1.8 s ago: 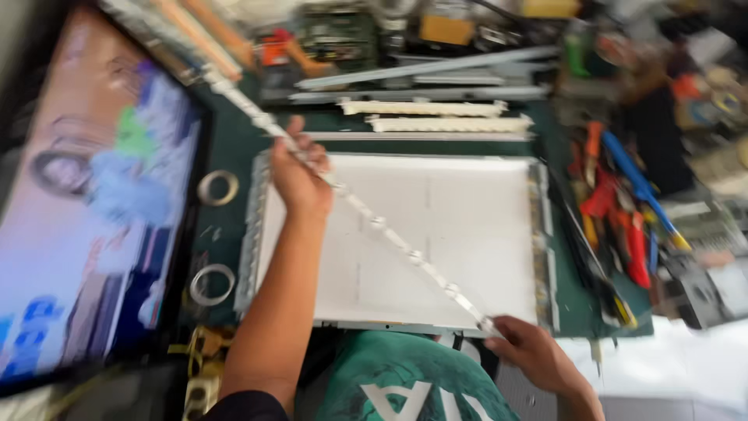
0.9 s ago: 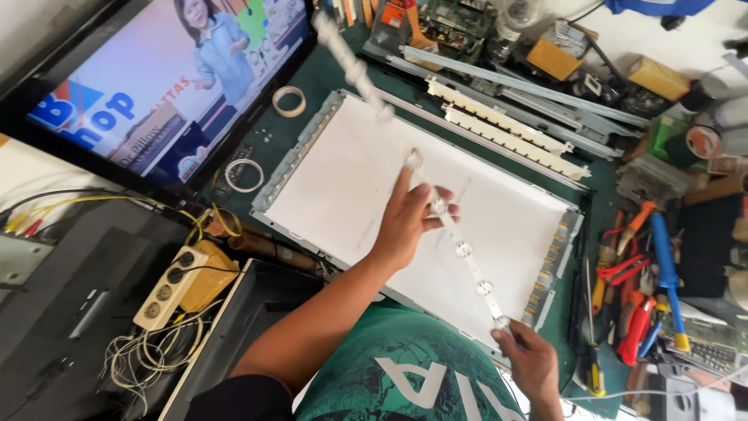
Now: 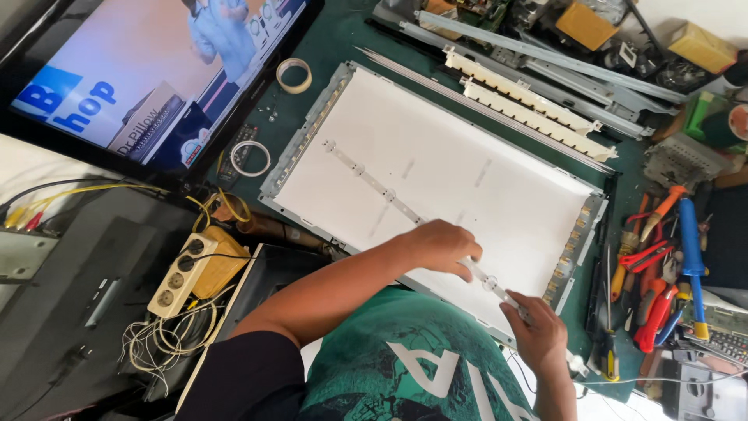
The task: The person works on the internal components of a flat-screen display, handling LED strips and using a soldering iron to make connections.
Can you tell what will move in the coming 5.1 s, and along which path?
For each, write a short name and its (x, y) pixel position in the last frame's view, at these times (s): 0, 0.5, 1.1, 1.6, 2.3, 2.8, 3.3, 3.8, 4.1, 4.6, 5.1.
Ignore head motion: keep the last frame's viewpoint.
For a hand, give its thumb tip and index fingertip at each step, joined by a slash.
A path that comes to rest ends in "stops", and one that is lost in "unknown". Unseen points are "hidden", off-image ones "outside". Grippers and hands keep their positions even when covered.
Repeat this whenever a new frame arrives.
white LED strip with round lenses: (446, 246) (431, 210) (423, 201) (420, 195) (417, 201) (418, 200) stops
left hand: (468, 286)/(474, 266) (418, 209)/(428, 205) (353, 168)/(361, 162) (339, 167)/(349, 158) (328, 167)/(329, 148) (326, 169)/(327, 147) stops
right hand: (506, 313)/(510, 299) (480, 257)/(484, 247) (474, 240)/(476, 229) (488, 243)/(503, 231) (508, 286)/(532, 278) (502, 279)/(526, 270) (497, 270)/(518, 257) (473, 259)/(489, 244) (452, 248)/(466, 229) (429, 240)/(437, 224) (398, 218)/(404, 201)

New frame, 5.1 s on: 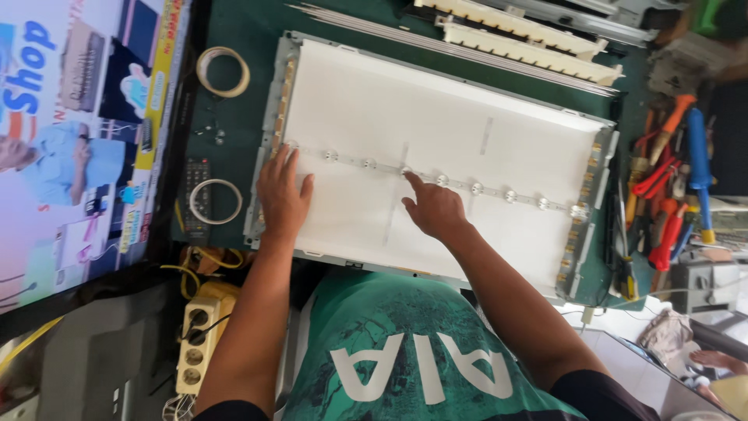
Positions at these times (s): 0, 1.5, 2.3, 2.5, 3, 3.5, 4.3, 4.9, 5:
white LED strip with round lenses: (430, 179) (442, 175) (445, 182) (434, 176) (450, 182) (454, 201) (425, 184) stops
left hand: (313, 181)/(299, 154) (319, 178)/(310, 146) (334, 181)/(328, 158) (368, 219)/(370, 197) (384, 231)/(374, 217) (374, 176)/(368, 169) (316, 159)/(315, 161) (305, 162)/(297, 137) (305, 162)/(296, 138)
right hand: (408, 207)/(408, 184) (377, 197)/(374, 164) (561, 222)/(570, 207) (557, 211)/(564, 206) (577, 212)/(574, 205) (573, 251)/(566, 241) (540, 231)/(547, 217) (540, 230)/(550, 210) (540, 229)/(549, 210)

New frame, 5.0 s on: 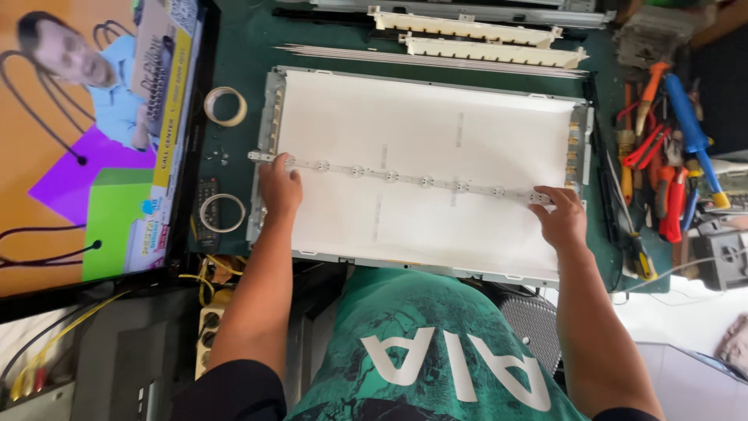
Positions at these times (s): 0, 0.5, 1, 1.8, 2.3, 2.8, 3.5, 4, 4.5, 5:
white LED strip with round lenses: (407, 179) (413, 177) (415, 174) (415, 173) (413, 173) (412, 173) (415, 174) (424, 174) (424, 174) (389, 171)
left hand: (297, 172)/(287, 152) (304, 169)/(295, 153) (300, 169)/(293, 155) (301, 173)/(296, 159) (301, 172)/(295, 159) (298, 171)/(294, 157) (305, 177)/(292, 158) (315, 189)/(295, 173) (303, 192)/(296, 185) (268, 160)/(253, 152)
right hand: (531, 211)/(536, 192) (548, 212)/(553, 193) (559, 205)/(568, 193) (543, 220)/(551, 204) (544, 220)/(549, 204) (544, 219)/(549, 203) (542, 219)/(549, 203) (539, 220)/(551, 206) (542, 223)/(564, 203) (582, 285)/(594, 276)

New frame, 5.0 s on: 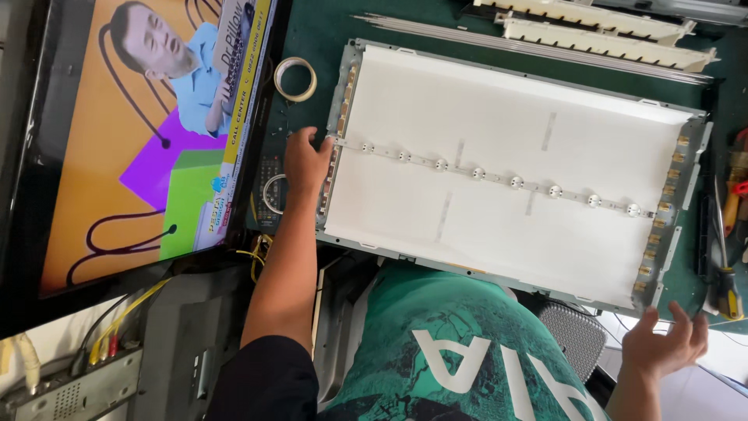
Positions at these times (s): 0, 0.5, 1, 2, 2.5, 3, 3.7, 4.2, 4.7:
white LED strip with round lenses: (477, 173) (469, 166) (474, 168) (482, 173) (485, 172) (493, 170) (472, 170) (477, 170) (496, 166)
right hand: (657, 313)/(673, 306) (604, 375)/(613, 369) (589, 386)/(601, 385) (569, 383)/(573, 382) (635, 277)/(644, 270) (625, 231)/(634, 217) (631, 223)/(644, 209) (642, 224)/(652, 210) (560, 214)/(597, 175)

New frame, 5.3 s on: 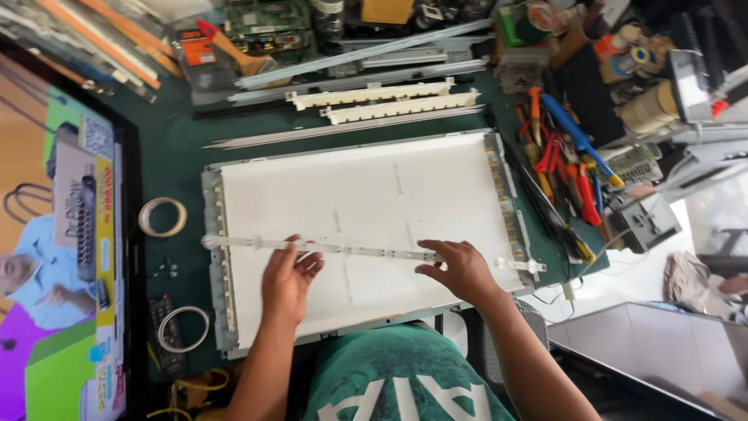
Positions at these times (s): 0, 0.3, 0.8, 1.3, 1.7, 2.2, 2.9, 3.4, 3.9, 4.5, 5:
white LED strip with round lenses: (374, 251) (401, 252) (402, 239) (391, 245) (393, 247) (394, 242) (393, 245) (391, 240) (395, 238) (354, 225) (354, 225)
bundle of thin white lamp tubes: (345, 127) (345, 127) (345, 127) (347, 127) (343, 132) (337, 128) (345, 127) (352, 87) outside outside outside
left hand: (292, 253)/(296, 245) (311, 252)/(310, 258) (327, 140)/(325, 134) (315, 144)/(314, 142) (315, 138)/(311, 145) (315, 135)/(314, 139) (319, 139)/(318, 132) (326, 103)/(303, 100) (314, 4)/(306, 16) (325, 26)/(326, 20) (324, 48)/(325, 55)
right hand: (418, 274)/(418, 252) (429, 270)/(428, 254) (426, 260)/(426, 245) (421, 264)/(418, 247) (421, 263)/(418, 244) (420, 261)/(418, 244) (420, 260)/(418, 244) (419, 261)/(416, 242) (420, 262)/(417, 239) outside outside

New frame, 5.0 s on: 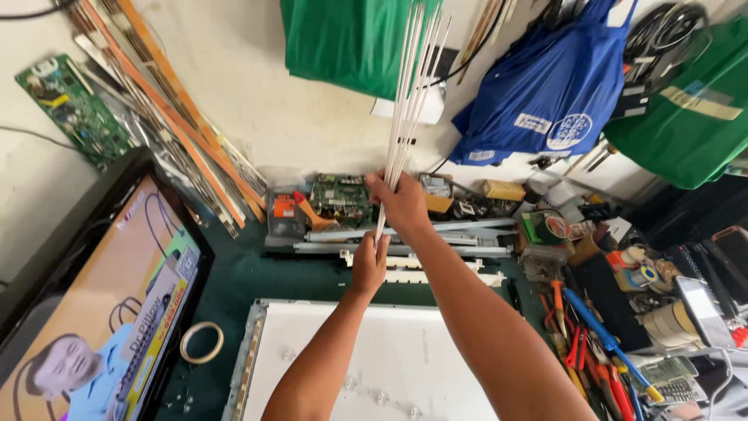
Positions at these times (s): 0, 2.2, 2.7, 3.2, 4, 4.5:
bundle of thin white lamp tubes: (397, 146) (178, 144) (178, 130) (224, 209) stops
white backlight panel with metal frame: (386, 374) (386, 374) (386, 374) (386, 374) (381, 419) (385, 403)
left hand: (389, 236)/(387, 239) (174, 125)/(152, 118) (187, 144)/(164, 133) (223, 164)/(199, 143) (242, 407)/(215, 408) (236, 373)/(228, 395)

